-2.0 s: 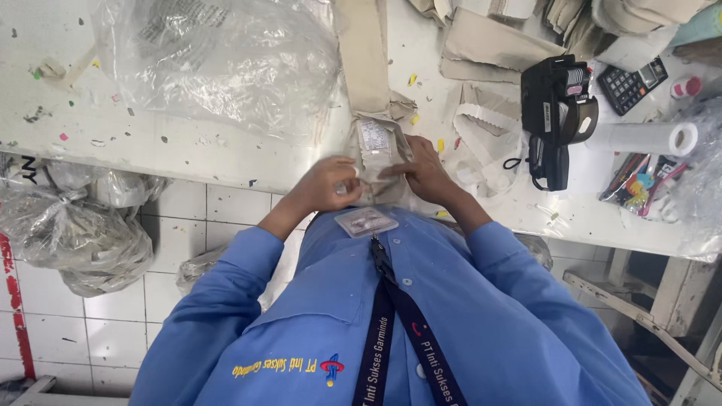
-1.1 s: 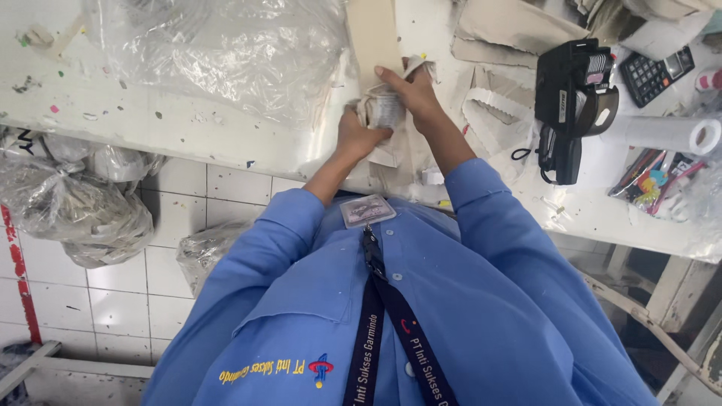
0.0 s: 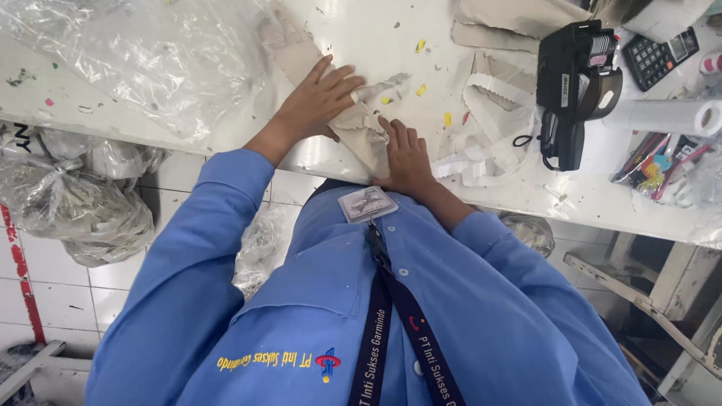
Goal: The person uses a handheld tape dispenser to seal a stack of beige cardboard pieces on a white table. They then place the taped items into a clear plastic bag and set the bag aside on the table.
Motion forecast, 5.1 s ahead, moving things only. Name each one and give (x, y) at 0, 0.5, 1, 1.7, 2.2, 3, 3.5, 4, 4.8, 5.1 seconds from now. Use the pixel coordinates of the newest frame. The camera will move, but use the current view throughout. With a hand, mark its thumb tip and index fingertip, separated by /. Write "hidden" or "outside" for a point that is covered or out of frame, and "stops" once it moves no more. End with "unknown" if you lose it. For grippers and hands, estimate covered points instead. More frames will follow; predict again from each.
black handheld label dispenser: (573, 87) (573, 87) (577, 84) (468, 189) (455, 182) (458, 181) (463, 180) (470, 184) stops
stack of long beige pieces: (329, 96) (340, 104) (350, 107) (354, 110) (354, 104) (351, 104) stops
left hand: (334, 144)/(362, 97) (407, 176)/(397, 144) (415, 170)/(406, 166) (416, 144)/(410, 155) (405, 141)/(403, 153) (404, 138)/(401, 149) (392, 143)/(410, 145) (401, 138)/(404, 151) stops
right hand: (369, 189)/(383, 123) (406, 173)/(428, 132) (551, 124)/(565, 109) (493, 229)/(492, 210) (483, 215)/(477, 204) (488, 214)/(486, 209) (481, 212)/(474, 200) (484, 217)/(477, 203) (500, 225)/(496, 213) (492, 225)/(487, 204)

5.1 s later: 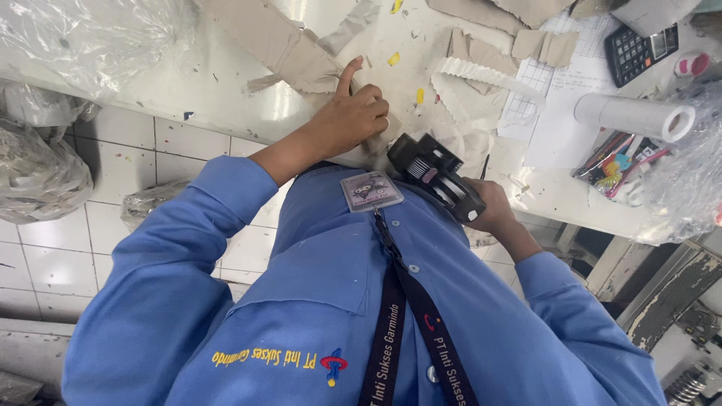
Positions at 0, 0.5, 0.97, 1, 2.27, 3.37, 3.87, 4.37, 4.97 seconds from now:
black handheld label dispenser: (435, 174) (426, 167) (424, 168) (420, 163) (472, 129) (455, 153) (428, 170) stops
left hand: (370, 114)/(373, 128) (366, 117)/(363, 129) (366, 112)/(376, 122) (365, 112)/(376, 119) (199, 36)/(220, 23) (359, 116)/(373, 126) (373, 109)/(369, 125) (362, 107)/(364, 124) (362, 111)/(364, 129)
right hand: (456, 215)/(454, 192) (451, 206)/(450, 191) (443, 203)/(441, 191) (440, 198)/(439, 190) (466, 177)/(485, 177) (456, 200)/(466, 191) (452, 207)/(451, 195) stops

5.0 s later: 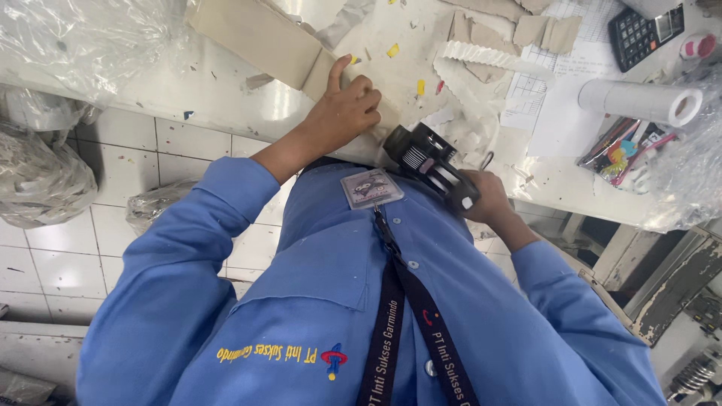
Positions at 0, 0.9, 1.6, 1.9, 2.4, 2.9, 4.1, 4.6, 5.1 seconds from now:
black handheld label dispenser: (429, 161) (437, 164) (429, 158) (433, 161) (428, 160) (420, 153) (456, 156) (433, 163) (437, 163)
right hand: (457, 207)/(456, 194) (452, 205)/(444, 190) (457, 202)/(463, 196) (456, 206)/(464, 195) (450, 204)/(459, 192) (451, 201)/(451, 188) (463, 200)/(477, 200) (455, 199)/(456, 188) (444, 195)/(451, 190)

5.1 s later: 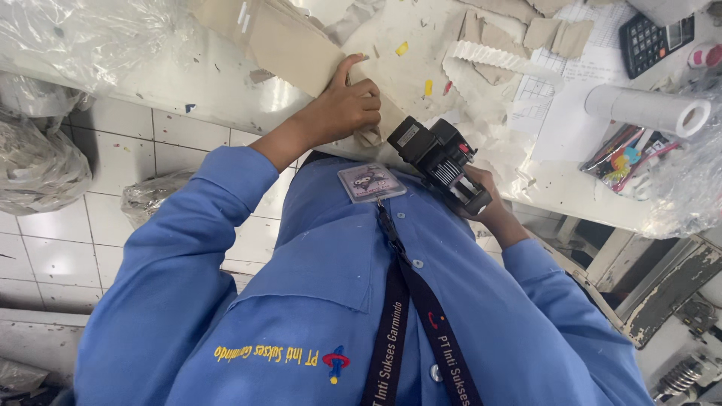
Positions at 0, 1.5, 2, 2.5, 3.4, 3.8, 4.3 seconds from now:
black handheld label dispenser: (440, 161) (431, 160) (435, 157) (439, 160) (431, 156) (426, 156) (423, 148)
left hand: (373, 107)/(367, 122) (361, 105)/(365, 116) (365, 104)/(370, 118) (336, 87)/(344, 101) (364, 99)/(363, 113) (357, 95)/(364, 107) (359, 97)/(368, 111)
right hand: (446, 195)/(454, 190) (453, 201)/(458, 191) (446, 200)/(449, 188) (454, 200)/(464, 195) (446, 195)/(448, 182) (446, 191)/(457, 190) (445, 195)/(442, 180)

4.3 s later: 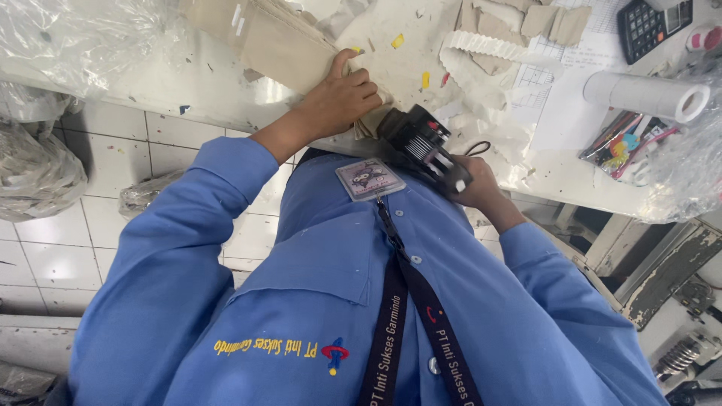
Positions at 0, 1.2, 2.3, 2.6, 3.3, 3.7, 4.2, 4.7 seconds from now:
left hand: (358, 98)/(367, 112) (359, 101)/(364, 113) (357, 95)/(365, 108) (353, 95)/(368, 103) (373, 106)/(370, 111) (365, 100)/(365, 117) (364, 98)/(368, 112) (368, 112)/(367, 115)
right hand: (446, 193)/(443, 179) (455, 198)/(457, 184) stops

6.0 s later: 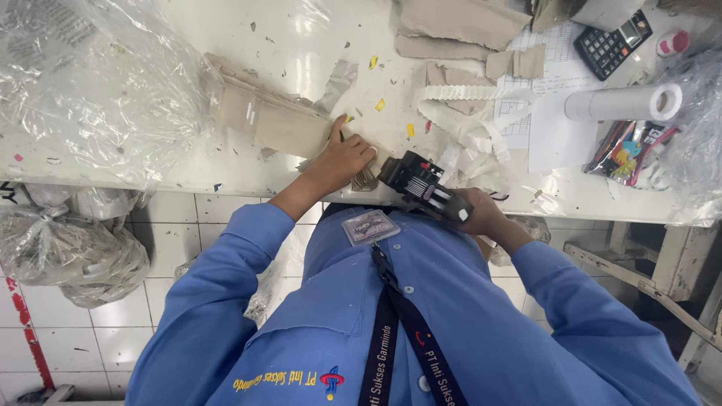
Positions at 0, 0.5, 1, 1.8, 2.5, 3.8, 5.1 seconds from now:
black handheld label dispenser: (423, 185) (419, 178) (417, 182) (417, 181) (430, 189) (417, 182) (438, 184)
left hand: (361, 163)/(366, 161) (363, 162)/(367, 161) (365, 163)/(366, 163) (361, 161)/(365, 160) (351, 159)/(366, 158) (355, 148)/(363, 159) (369, 163)/(363, 166)

